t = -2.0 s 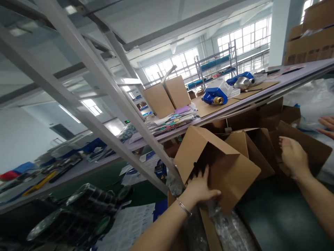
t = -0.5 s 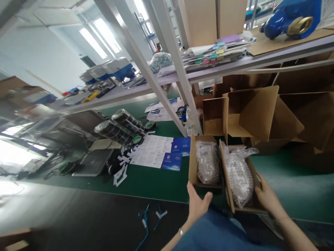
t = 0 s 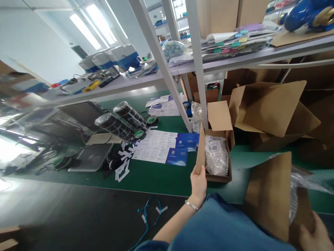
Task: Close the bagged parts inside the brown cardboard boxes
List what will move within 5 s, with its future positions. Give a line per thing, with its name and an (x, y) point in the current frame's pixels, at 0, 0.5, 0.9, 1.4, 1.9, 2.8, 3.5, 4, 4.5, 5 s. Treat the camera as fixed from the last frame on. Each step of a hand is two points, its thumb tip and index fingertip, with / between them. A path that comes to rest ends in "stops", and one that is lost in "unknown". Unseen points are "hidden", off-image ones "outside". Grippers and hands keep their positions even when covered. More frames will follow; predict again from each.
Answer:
brown cardboard box with bagged part: (215, 156) (203, 160) (205, 161) (218, 183) (218, 182) (216, 188) (212, 183) (215, 181) (211, 176) (213, 176)
brown cardboard box with bagged part: (277, 199) (284, 169) stops
left hand: (203, 166)/(202, 164) (187, 160)/(188, 152) (187, 157)/(189, 152) (193, 168)/(193, 160) (202, 172)/(198, 157) (193, 174)/(207, 173) (208, 198)/(219, 173) (209, 207)/(217, 174) (210, 198)/(215, 173) (213, 199)/(216, 172)
right hand: (299, 222)/(313, 215) (274, 194)/(292, 187) (220, 175)/(221, 173) (219, 194)/(218, 184) (229, 198)/(226, 186) (248, 188)/(232, 178) (231, 201)/(220, 177) (222, 203)/(219, 181) (222, 197)/(218, 179) (224, 194)/(220, 178)

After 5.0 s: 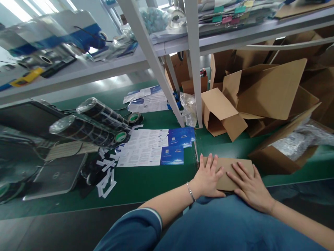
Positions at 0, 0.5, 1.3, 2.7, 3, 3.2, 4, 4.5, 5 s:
brown cardboard box with bagged part: (230, 175) (216, 179) (160, 179) stops
brown cardboard box with bagged part: (286, 148) (286, 148) (275, 151) (236, 170) (234, 171) (234, 171) (236, 173) (240, 183) (237, 177)
left hand: (227, 198)/(224, 168) (213, 198)/(212, 172) (212, 178)/(216, 170) (226, 176)/(229, 164) (224, 174)/(228, 164) (228, 178)/(230, 170) (217, 166)/(215, 156) (215, 182)/(221, 170) (225, 198)/(234, 167)
right hand: (235, 188)/(229, 173) (229, 170)/(233, 159) (257, 163)/(254, 161) (241, 167)/(249, 158) (239, 158)/(239, 160) (240, 159)/(239, 158) (254, 171)/(252, 155) (272, 188)/(254, 181) (257, 196)/(239, 173)

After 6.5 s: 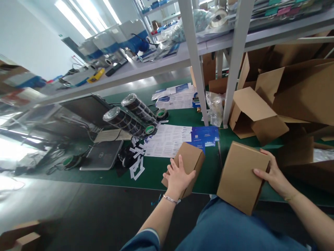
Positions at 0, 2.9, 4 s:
brown cardboard box with bagged part: (185, 167) (195, 161) (195, 161)
brown cardboard box with bagged part: (243, 178) (236, 150) (236, 150)
brown cardboard box with bagged part: (308, 160) outside outside
left hand: (194, 171)/(180, 156) outside outside
right hand: (255, 170)/(262, 152) outside outside

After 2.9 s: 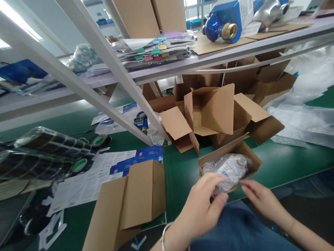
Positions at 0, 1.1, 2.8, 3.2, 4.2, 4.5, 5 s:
brown cardboard box with bagged part: (230, 167) (240, 166) hidden (244, 162) (244, 176) (243, 177) (239, 180)
left hand: (228, 201)/(229, 185) (232, 169)/(233, 163) unknown
right hand: (243, 188)/(239, 185) (269, 164)/(265, 155) (256, 128)/(246, 119) (250, 185)/(235, 167) (250, 197)/(241, 183) (246, 194)/(238, 182) (251, 196)/(250, 179)

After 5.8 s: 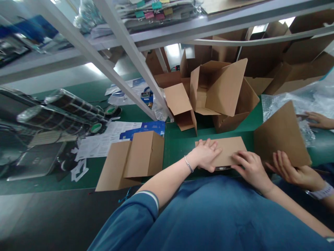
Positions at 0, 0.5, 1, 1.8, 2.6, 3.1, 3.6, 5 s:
brown cardboard box with bagged part: (223, 153) (227, 155) (212, 150) (165, 145) (163, 153) stops
brown cardboard box with bagged part: (282, 139) (282, 139) (282, 139) (282, 130) (248, 143) (243, 146) (254, 144) hidden
left hand: (214, 171)/(222, 150) (221, 168)/(222, 143) (219, 168)/(214, 142) (189, 143)/(177, 135) (246, 162)/(244, 148) (245, 166)/(241, 144) (242, 161)/(247, 153) (207, 149)/(209, 139)
right hand: (235, 166)/(233, 157) (222, 171)/(219, 160) (214, 164)/(210, 155) (272, 153)/(269, 154) unknown

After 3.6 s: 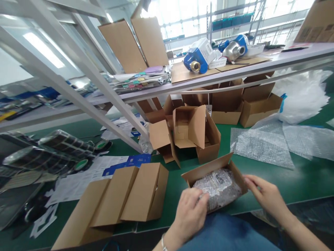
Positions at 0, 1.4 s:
left hand: (204, 205)/(208, 195) (181, 189)/(185, 177)
right hand: (243, 183)/(239, 176) (203, 166)/(192, 148)

